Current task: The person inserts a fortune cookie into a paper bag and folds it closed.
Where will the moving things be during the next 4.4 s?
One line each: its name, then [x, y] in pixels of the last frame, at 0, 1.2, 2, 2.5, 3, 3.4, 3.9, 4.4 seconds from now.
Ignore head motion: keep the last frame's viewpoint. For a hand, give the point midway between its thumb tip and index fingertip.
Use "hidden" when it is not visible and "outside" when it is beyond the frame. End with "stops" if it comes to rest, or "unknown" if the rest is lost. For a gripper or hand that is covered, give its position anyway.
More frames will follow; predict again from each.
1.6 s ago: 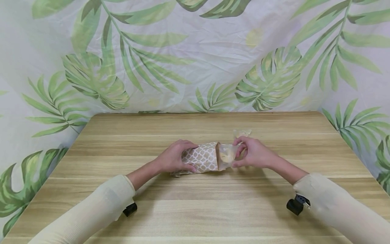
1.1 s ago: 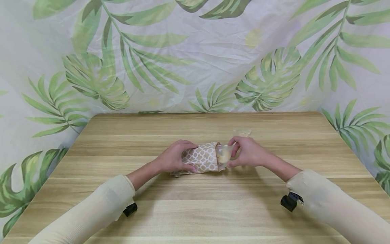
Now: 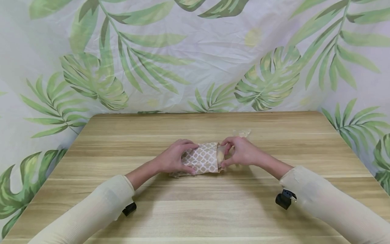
right hand: [214, 155] [212, 157] [208, 156] [210, 151] [209, 156] [209, 157] [206, 158] [206, 159]

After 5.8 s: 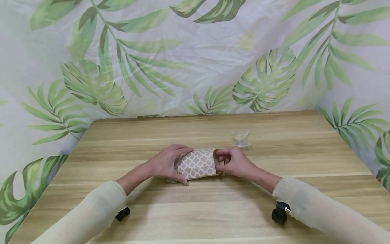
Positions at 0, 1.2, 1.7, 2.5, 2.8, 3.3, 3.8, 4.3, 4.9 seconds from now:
right hand: [208, 162] [217, 152] [224, 144] [231, 136] [233, 136] [236, 137] [236, 139] stops

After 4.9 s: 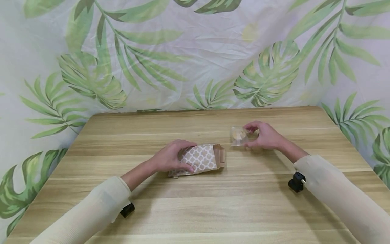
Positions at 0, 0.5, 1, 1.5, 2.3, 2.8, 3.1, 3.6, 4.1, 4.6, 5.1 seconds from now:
wrapped fortune cookie: [239, 136] [239, 139] [234, 148] [227, 154] [225, 153] [222, 153] stops
right hand: [236, 137] [236, 140] [232, 148] [226, 152] [222, 151] [216, 153] [213, 156] [211, 154] [211, 155] [217, 150] [218, 151]

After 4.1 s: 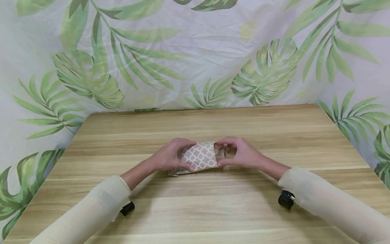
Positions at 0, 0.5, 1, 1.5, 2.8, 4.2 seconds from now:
right hand: [209, 154] [216, 149] [217, 150] [217, 152] [211, 152] [207, 153]

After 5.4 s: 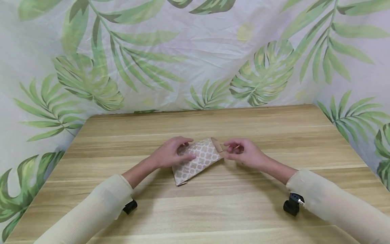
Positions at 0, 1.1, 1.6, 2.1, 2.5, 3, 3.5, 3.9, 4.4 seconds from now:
patterned paper bag: [197, 159] [204, 160] [208, 158] [210, 152] [209, 144] stops
wrapped fortune cookie: hidden hidden hidden hidden [208, 129] [209, 133] [209, 136] [210, 138] [210, 140]
left hand: [187, 147] [186, 147] [190, 143] [189, 134] [191, 130] [195, 135] [195, 139] [195, 142] [195, 144]
right hand: [218, 151] [212, 148] [212, 142] [211, 135] [214, 133] [217, 134] [217, 139] [216, 141] [216, 144]

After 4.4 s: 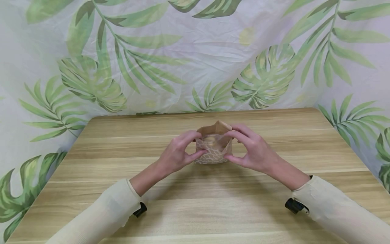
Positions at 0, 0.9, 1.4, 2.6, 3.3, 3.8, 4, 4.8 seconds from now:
left hand: [197, 145] [199, 138] [203, 136] [202, 132] [201, 132] [202, 135] stops
right hand: [218, 145] [217, 141] [217, 134] [217, 130] [220, 130] [214, 140] [214, 140] [216, 144]

